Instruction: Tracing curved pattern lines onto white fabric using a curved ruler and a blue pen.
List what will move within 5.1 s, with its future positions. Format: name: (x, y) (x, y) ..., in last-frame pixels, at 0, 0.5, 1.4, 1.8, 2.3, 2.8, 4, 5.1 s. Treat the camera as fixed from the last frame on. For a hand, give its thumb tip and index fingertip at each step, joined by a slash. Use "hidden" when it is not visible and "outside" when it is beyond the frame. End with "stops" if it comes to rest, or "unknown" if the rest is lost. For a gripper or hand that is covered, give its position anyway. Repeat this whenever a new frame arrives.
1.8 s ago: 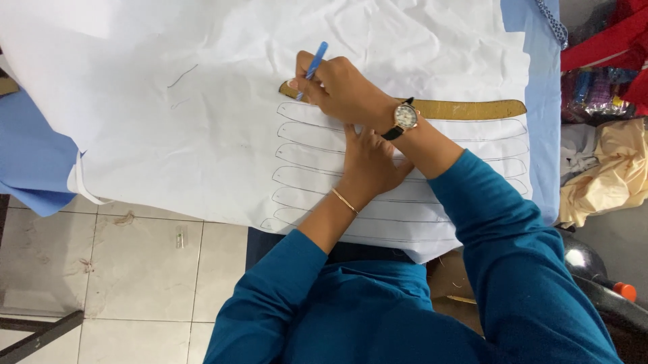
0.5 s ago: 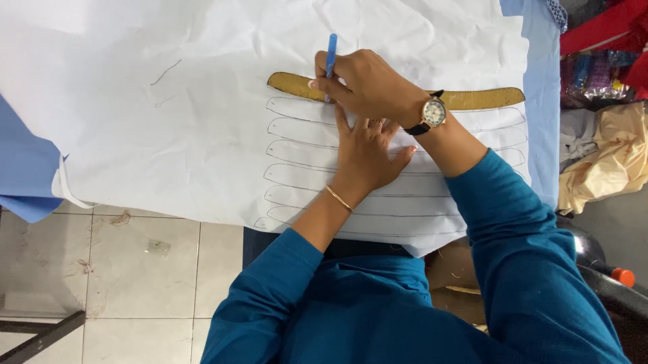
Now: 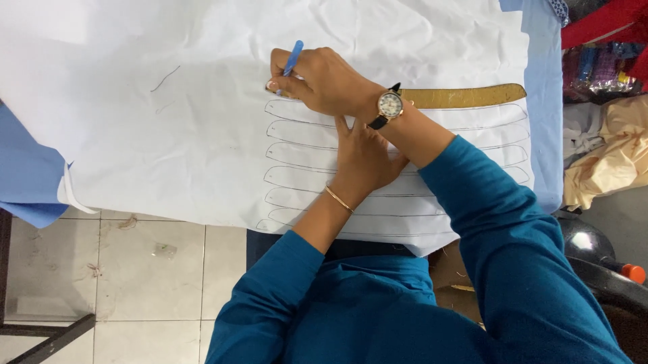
blue pen: (289, 67) (300, 67) (387, 50) (389, 49) (355, 48) (420, 50) (448, 109) (450, 110)
left hand: (415, 144)/(396, 110) (416, 146)/(392, 119) (416, 143)/(403, 112) (416, 141)/(404, 109) (415, 143)/(398, 118) (418, 142)/(411, 103) (371, 132)/(399, 116) (348, 103)/(398, 109)
right hand: (271, 83)/(285, 85) (281, 83)/(295, 86) (365, 59)/(373, 66) (366, 57)/(379, 66) (333, 59)/(345, 66) (397, 55)/(405, 69) (461, 112)/(431, 105) (464, 109)/(432, 96)

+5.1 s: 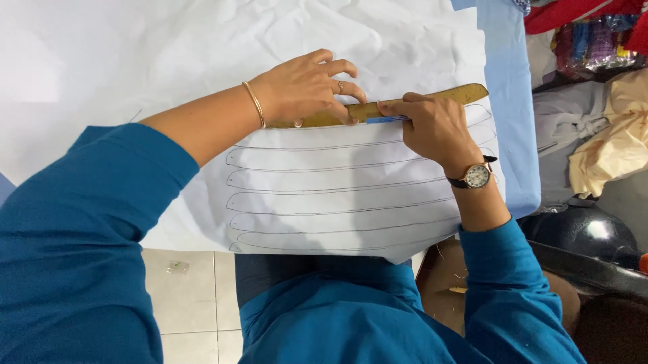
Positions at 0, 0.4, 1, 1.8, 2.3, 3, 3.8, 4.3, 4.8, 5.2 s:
blue pen: (401, 117) (402, 117) (421, 101) (392, 108) (365, 113) (316, 127) (454, 84) (430, 114) stops
left hand: (301, 121)/(349, 122) (298, 120)/(358, 113) (299, 118)/(357, 115) (298, 119)/(354, 116) (297, 123)/(343, 114) (301, 122)/(347, 115) (297, 117)/(365, 116) (299, 116)/(358, 114) (314, 100)/(357, 114) (342, 99)/(353, 116)
right hand: (415, 115)/(382, 105) (415, 115)/(382, 105) (402, 96)/(399, 108) (370, 111)/(377, 118) (343, 119)/(350, 123) (300, 128)/(306, 130) (434, 87)/(440, 97) (424, 104)/(417, 99) stops

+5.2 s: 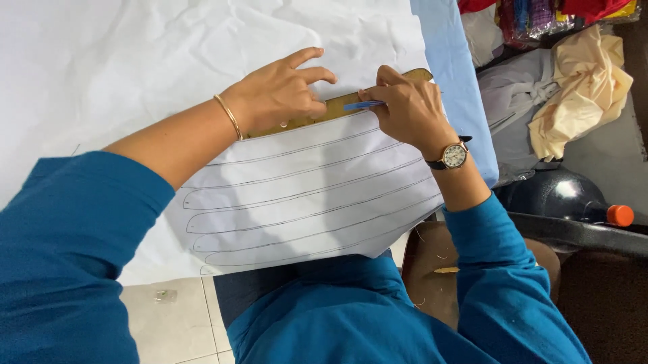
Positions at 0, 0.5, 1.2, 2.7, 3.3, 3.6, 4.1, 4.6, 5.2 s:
blue pen: (377, 103) (387, 91) (411, 84) (470, 50) (413, 96) (413, 91) (414, 90) (426, 42) (318, 71)
brown curved ruler: (310, 114) (309, 111) (309, 111) (310, 111) (304, 114) (302, 111) (301, 112) (296, 111) (295, 110)
left hand: (288, 101)/(302, 117) (293, 94)/(324, 107) (291, 92)/(349, 103) (290, 88)/(348, 105) (300, 95)/(342, 100) (311, 107)/(327, 110) (332, 141)/(330, 105) (348, 132)/(333, 99) (345, 133)/(331, 103)
right hand: (375, 97)/(361, 92) (379, 92)/(365, 87) (395, 75)/(387, 97) (447, 44)/(460, 73) (401, 87)/(413, 90) (405, 89)/(403, 84) (400, 86)/(404, 89) (398, 47)/(399, 64) (299, 78)/(304, 83)

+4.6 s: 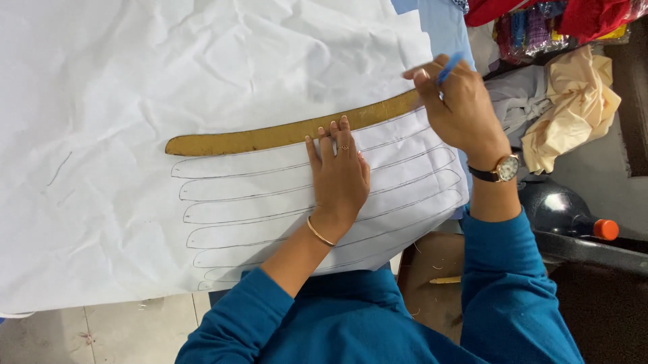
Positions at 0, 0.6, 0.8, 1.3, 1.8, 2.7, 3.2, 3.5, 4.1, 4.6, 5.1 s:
blue pen: (444, 73) (335, 96) (328, 101) (363, 95) (437, 78) (426, 118) (431, 116) (432, 116) (467, 70) (438, 76) (463, 74)
left hand: (358, 153)/(344, 120) (355, 154)/(342, 124) (356, 154)/(342, 124) (357, 155)/(343, 123) (354, 154)/(342, 121) (344, 148)/(341, 129) (330, 110)/(335, 123) (339, 111)/(389, 123) (337, 113)/(388, 121) (341, 115)/(388, 122) (338, 119)/(389, 113)
right hand: (417, 77)/(415, 92) (316, 103)/(320, 107) (310, 106)/(313, 109) (345, 99)/(351, 107) (418, 79)/(422, 89) (423, 117)/(416, 113) (426, 110)/(416, 102) (431, 111)/(417, 103) (453, 60)/(434, 81) (414, 82)/(412, 99) (439, 77)/(436, 86)

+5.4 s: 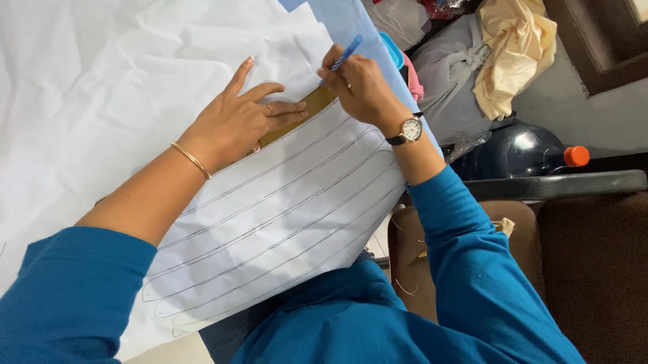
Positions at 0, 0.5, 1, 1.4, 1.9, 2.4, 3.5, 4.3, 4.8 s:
blue pen: (340, 61) (362, 43) (357, 49) (363, 51) (365, 52) (363, 51) (362, 50) (367, 48) (339, 73)
left hand: (256, 135)/(304, 111) (261, 122)/(306, 111) (262, 121)/(310, 112) (264, 122)/(309, 112) (257, 123)/(309, 110) (255, 123)/(304, 111) (258, 121)/(308, 112) stops
right hand: (322, 69)/(329, 78) (339, 53)/(343, 64) (335, 55)/(342, 67) (346, 58)/(357, 72) (348, 57)/(356, 69) (347, 59)/(363, 73) (348, 60)/(367, 74) (350, 56)/(364, 72) (323, 82)/(330, 92)

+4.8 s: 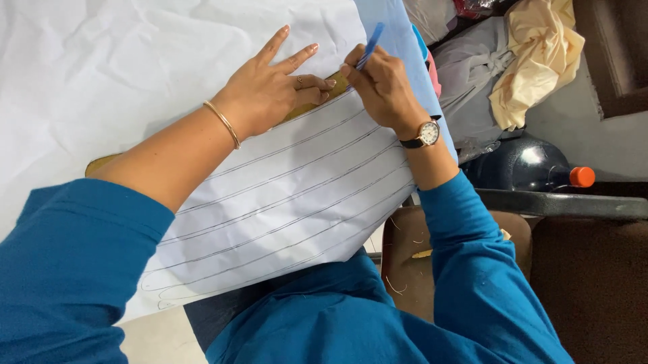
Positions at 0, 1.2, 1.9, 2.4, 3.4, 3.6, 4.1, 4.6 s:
blue pen: (366, 56) (347, 86) (404, 33) (374, 77) (345, 88) (340, 66) (359, 56) (388, 32)
brown curved ruler: (237, 123) (238, 121) (238, 123) (233, 130) (228, 110) (231, 100) stops
left hand: (273, 100)/(326, 95) (272, 99)/(312, 93) (270, 98)/(329, 92) (322, 168)/(301, 117) (235, 147)/(202, 112) (222, 147)/(184, 117) (221, 146)/(180, 112) (217, 144)/(189, 115)
right hand: (347, 63)/(353, 76) (321, 98)/(317, 99) (391, 40)/(387, 54) (346, 81)/(349, 64) (317, 105)/(318, 60) (314, 83)/(318, 38) (328, 55)/(339, 56) (356, 39)/(371, 32)

